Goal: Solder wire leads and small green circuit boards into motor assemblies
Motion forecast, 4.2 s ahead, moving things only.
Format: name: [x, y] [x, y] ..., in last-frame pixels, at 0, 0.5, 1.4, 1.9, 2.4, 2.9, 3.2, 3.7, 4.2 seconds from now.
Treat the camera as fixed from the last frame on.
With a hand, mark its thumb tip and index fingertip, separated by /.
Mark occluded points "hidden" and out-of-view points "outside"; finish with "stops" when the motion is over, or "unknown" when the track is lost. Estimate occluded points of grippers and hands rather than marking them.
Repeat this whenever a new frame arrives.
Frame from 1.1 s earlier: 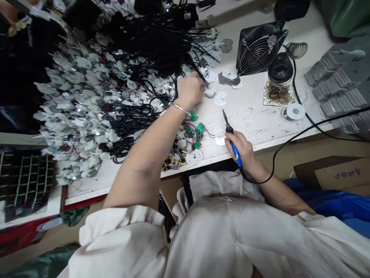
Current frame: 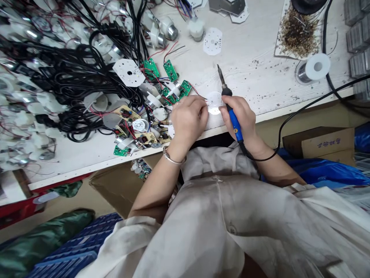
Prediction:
blue soldering iron: [231, 113] [256, 121] [254, 117] [247, 114] [249, 115] [247, 116] [247, 113] [245, 111] [234, 111]
left hand: [205, 105]/[208, 108] [204, 104]/[207, 106] [203, 105]/[208, 104] [203, 107]/[209, 106] [169, 117]/[166, 110] [171, 103]/[174, 106] [198, 92]/[197, 93] [203, 101]/[206, 103] [200, 100]/[203, 105]
right hand: [221, 109]/[218, 99] [246, 111]/[235, 110] [245, 107]/[235, 108] [239, 110]/[236, 99] [240, 112]/[238, 101] [238, 113]/[237, 102] [240, 112]/[239, 101] [236, 110]/[234, 97] [221, 112]/[220, 98]

